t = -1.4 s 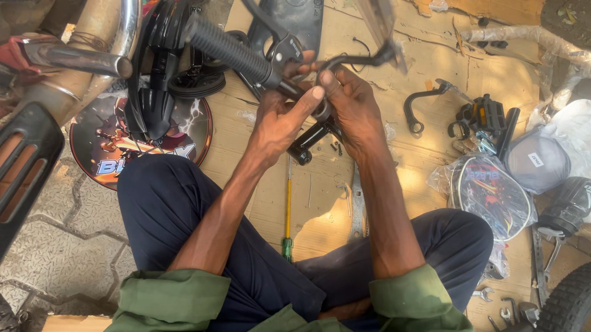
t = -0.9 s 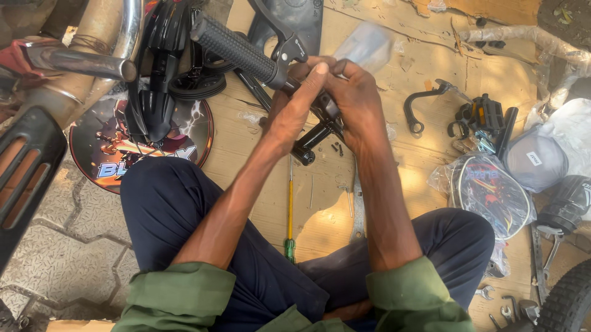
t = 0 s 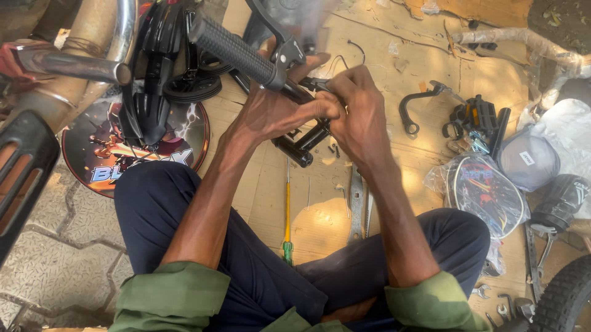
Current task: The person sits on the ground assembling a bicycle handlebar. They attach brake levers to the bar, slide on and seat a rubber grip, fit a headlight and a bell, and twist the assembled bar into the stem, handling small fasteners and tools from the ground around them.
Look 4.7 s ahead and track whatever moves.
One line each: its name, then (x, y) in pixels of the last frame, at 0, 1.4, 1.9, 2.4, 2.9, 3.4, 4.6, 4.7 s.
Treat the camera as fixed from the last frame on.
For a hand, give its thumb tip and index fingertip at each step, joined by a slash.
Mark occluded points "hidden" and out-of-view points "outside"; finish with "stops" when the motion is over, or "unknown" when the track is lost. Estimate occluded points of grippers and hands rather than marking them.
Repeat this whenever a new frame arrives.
black handlebar with grip and stem: (300, 95) (332, 107) (329, 107) (332, 106) (334, 110) (337, 111) (340, 112) (341, 113)
left hand: (332, 108)/(316, 60) (330, 86)/(335, 66) (330, 93)/(330, 64) (332, 93)/(326, 75) (331, 100)/(330, 86) (329, 92)/(324, 73) (338, 97)/(325, 82) (338, 100)/(326, 77)
right hand: (332, 100)/(332, 91) (328, 89)/(335, 73) (342, 95)/(355, 88) (334, 87)/(345, 82) (331, 103)/(331, 87) (320, 112)/(335, 71) (336, 103)/(366, 79) (336, 105)/(363, 83)

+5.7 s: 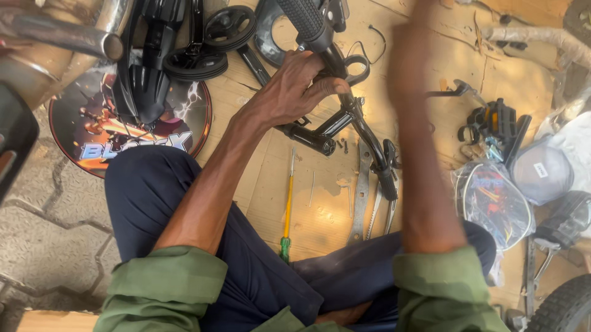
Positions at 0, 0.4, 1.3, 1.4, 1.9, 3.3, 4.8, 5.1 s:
black handlebar with grip and stem: (348, 101) (345, 101) (341, 97) (342, 97) (331, 78) (344, 104) (371, 75) (358, 69)
translucent grey hand guard with black bracket: hidden (330, 2) (339, 9) (340, 9) (348, 11) outside outside outside
left hand: (346, 88)/(332, 85) (344, 90)/(333, 84) (339, 43)/outside (335, 44)/outside (323, 30)/outside (315, 54)/(305, 24) (365, 77)/(335, 53) (298, 72)/(311, 50)
right hand: (422, 7)/outside (398, 2)/(331, 27) (384, 11)/(324, 59) (385, 11)/(324, 55) (371, 28)/(321, 68) (347, 146)/(391, 121) (336, 153)/(346, 139) (357, 142)/(358, 142)

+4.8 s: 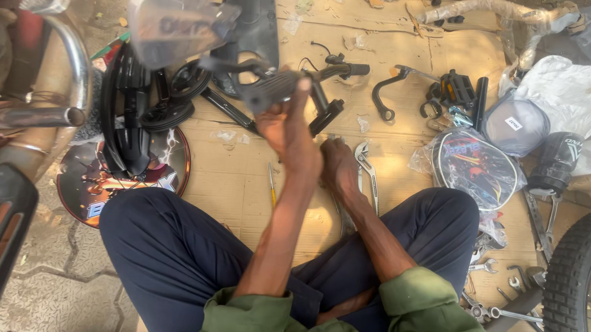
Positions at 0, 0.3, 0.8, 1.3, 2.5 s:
black handlebar with grip and stem: (312, 79) (299, 78) (305, 79) (293, 74) (295, 75)
translucent grey hand guard with black bracket: (182, 32) (171, 27) (176, 48) (158, 68) (178, 53)
small metal bolt: hidden hidden (284, 101) (263, 91) (282, 96)
left hand: (306, 83)/(278, 71) (247, 94)/(255, 74) (263, 89)/(264, 82) (249, 87)/(248, 84) (266, 88)/(261, 81)
right hand: (318, 157)/(325, 143) (331, 142)/(333, 142) (297, 107)/(296, 101) (281, 99)/(281, 92) (286, 95)/(296, 75)

